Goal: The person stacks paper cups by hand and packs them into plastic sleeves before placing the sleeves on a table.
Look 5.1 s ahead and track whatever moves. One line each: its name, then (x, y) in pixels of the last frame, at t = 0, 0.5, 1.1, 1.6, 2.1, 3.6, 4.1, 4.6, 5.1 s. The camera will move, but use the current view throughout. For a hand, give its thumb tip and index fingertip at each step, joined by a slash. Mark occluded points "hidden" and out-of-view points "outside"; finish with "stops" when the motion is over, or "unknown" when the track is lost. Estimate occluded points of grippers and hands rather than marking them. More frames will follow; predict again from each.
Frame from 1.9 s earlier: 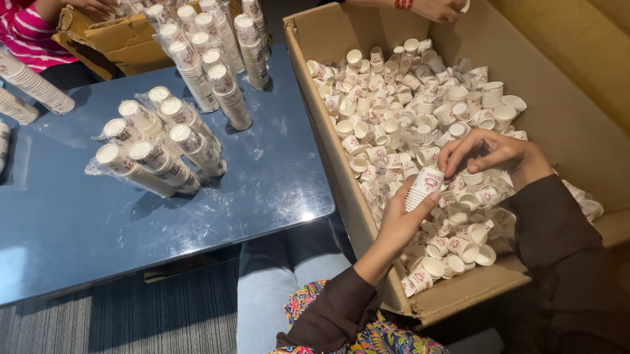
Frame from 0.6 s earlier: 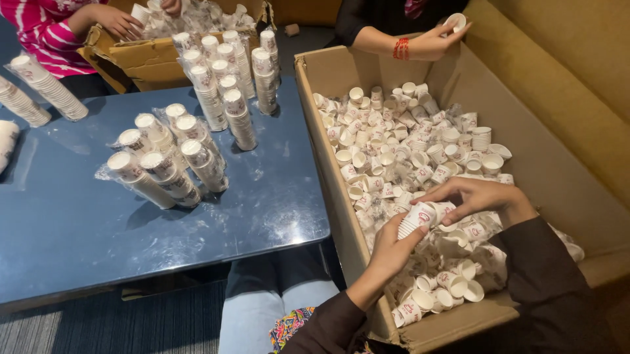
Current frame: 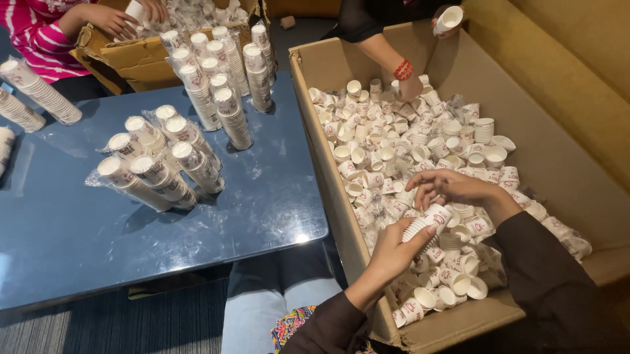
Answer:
stack of paper cups: (425, 227) (430, 227) (427, 227) (415, 214) (448, 269) (420, 229) (411, 222) (408, 219) (447, 266)
white paper cup: hidden hidden hidden (424, 181) (415, 157) hidden hidden hidden hidden
white paper cup: hidden hidden hidden hidden hidden hidden (437, 181) (412, 205) hidden
left hand: (432, 231)/(428, 231) (435, 235)/(426, 224) (428, 227)/(423, 220) (414, 216)/(412, 208) (449, 278)/(435, 259) (428, 238)/(406, 220) (418, 228)/(399, 213) (419, 221)/(401, 197) (448, 273)/(439, 253)
right hand: (430, 191)/(410, 194) (437, 220)/(433, 214) (413, 212)/(409, 204) (421, 189)/(413, 178) (422, 167)/(418, 142) (421, 195)/(425, 194) (441, 189)/(428, 173) (427, 208)/(394, 190) (417, 202)/(415, 182)

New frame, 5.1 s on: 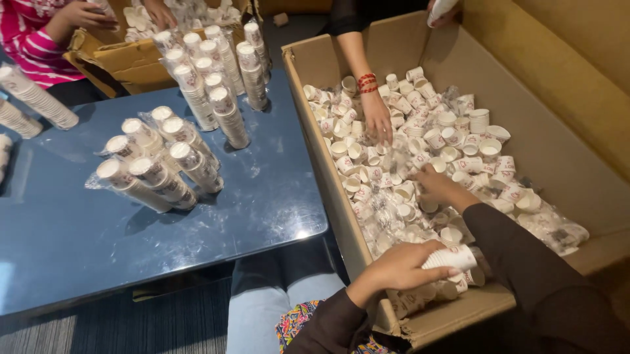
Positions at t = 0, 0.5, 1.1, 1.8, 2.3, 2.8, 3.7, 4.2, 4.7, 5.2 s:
stack of paper cups: (449, 261) (437, 232) (417, 220) (395, 210) (412, 220) (411, 220) (408, 217) (412, 218) (403, 215) (412, 217)
white paper cup: hidden hidden (438, 171) (395, 196) hidden hidden hidden hidden hidden hidden
white paper cup: hidden hidden hidden hidden hidden hidden hidden (407, 170) (405, 198) hidden
left hand: (450, 267)/(440, 248) (446, 242)/(433, 226) (425, 223)/(408, 208) (401, 214)/(389, 200) (418, 226)/(405, 209) (417, 225)/(406, 211) (413, 221)/(403, 201) (415, 222)/(407, 203) (403, 214)/(387, 189) (414, 224)/(405, 197)
right hand: (417, 198)/(414, 178) (416, 204)/(416, 194) (448, 161)/(434, 149) (419, 180)/(416, 174) (415, 214)/(415, 206) (419, 160)/(413, 166) (413, 216)/(413, 211) (416, 166)/(419, 162) (439, 180)/(425, 180) (420, 228)/(423, 221)

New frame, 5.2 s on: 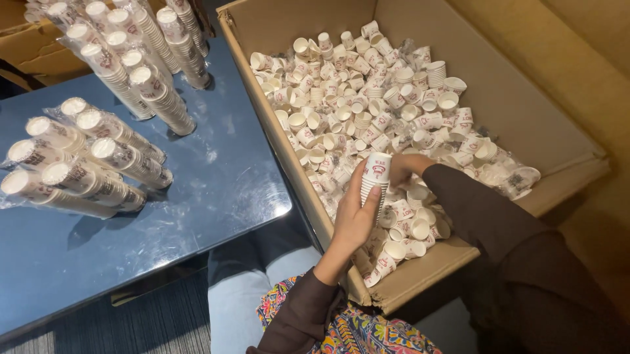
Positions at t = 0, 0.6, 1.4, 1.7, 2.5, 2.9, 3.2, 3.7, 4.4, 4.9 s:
stack of paper cups: (375, 180) (372, 192) (399, 195) (393, 191) (369, 181) (369, 179) (373, 178) (374, 180) (365, 170) (373, 174)
white paper cup: hidden hidden hidden hidden (371, 134) (371, 147) hidden hidden hidden hidden
left hand: (377, 187)/(366, 160) (377, 188)/(362, 158) (397, 210)/(393, 180) (393, 202)/(388, 175) (367, 183)/(347, 157) (368, 181)/(354, 153) (372, 184)/(361, 155) (373, 186)/(362, 156) (365, 181)/(348, 151) (371, 183)/(358, 152)
right hand: (389, 188)/(391, 180) (392, 144)/(361, 150) (391, 173)/(395, 171) (397, 157)/(392, 152) (406, 123)/(391, 128) (377, 130)/(371, 127) (399, 183)/(396, 174) (379, 158)/(374, 150) (382, 117)/(374, 112) (377, 180)/(372, 171)

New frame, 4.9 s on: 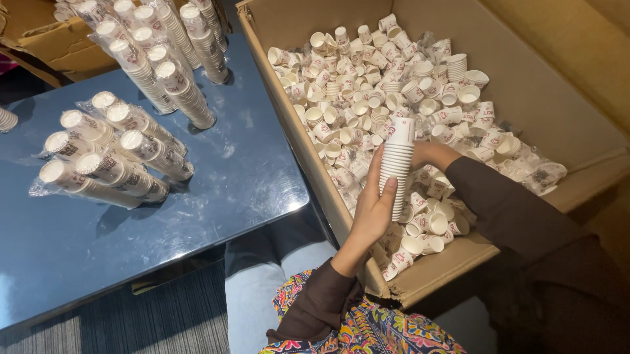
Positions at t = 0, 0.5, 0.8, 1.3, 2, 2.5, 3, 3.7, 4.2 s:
stack of paper cups: (396, 167) (395, 169) (395, 166) (391, 163) (397, 167) (384, 163) (365, 147) (244, 179) (244, 186)
clear plastic sleeve: hidden hidden hidden hidden hidden hidden (423, 88) (403, 121) (378, 167)
white paper cup: hidden (400, 112) (403, 118) (393, 124) hidden hidden hidden hidden hidden
white paper cup: hidden hidden hidden hidden (398, 109) (385, 122) hidden hidden hidden
left hand: (394, 176)/(380, 145) (394, 177)/(381, 145) (391, 176)/(378, 147) (389, 173)/(374, 144) (395, 177)/(382, 146) (381, 173)/(360, 157) (378, 178)/(358, 150) (267, 183)/(233, 182) (347, 225)/(295, 190)
right hand: (396, 176)/(391, 167) (403, 112)/(414, 113) (438, 107)/(429, 106) (399, 173)/(390, 167) (406, 106)/(411, 100) (430, 103)/(412, 108) (421, 94)/(424, 84) (415, 101)/(415, 92) (411, 118)/(401, 97)

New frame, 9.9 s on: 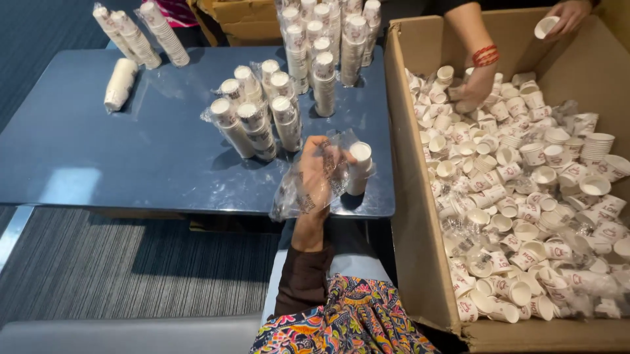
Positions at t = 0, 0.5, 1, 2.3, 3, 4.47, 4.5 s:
stack of paper cups: (358, 168) (358, 168) (358, 168) (358, 168) (353, 177) (439, 274) (437, 275)
clear plastic sleeve: (310, 180) (320, 168) (409, 158) (406, 140) (357, 169) (424, 259) (422, 261)
left hand: (339, 151)/(342, 149) (346, 159)/(353, 154) (358, 156)/(367, 143) (354, 158)/(354, 143) (357, 198)/(354, 183) (414, 200)/(419, 201) (415, 200)/(420, 200)

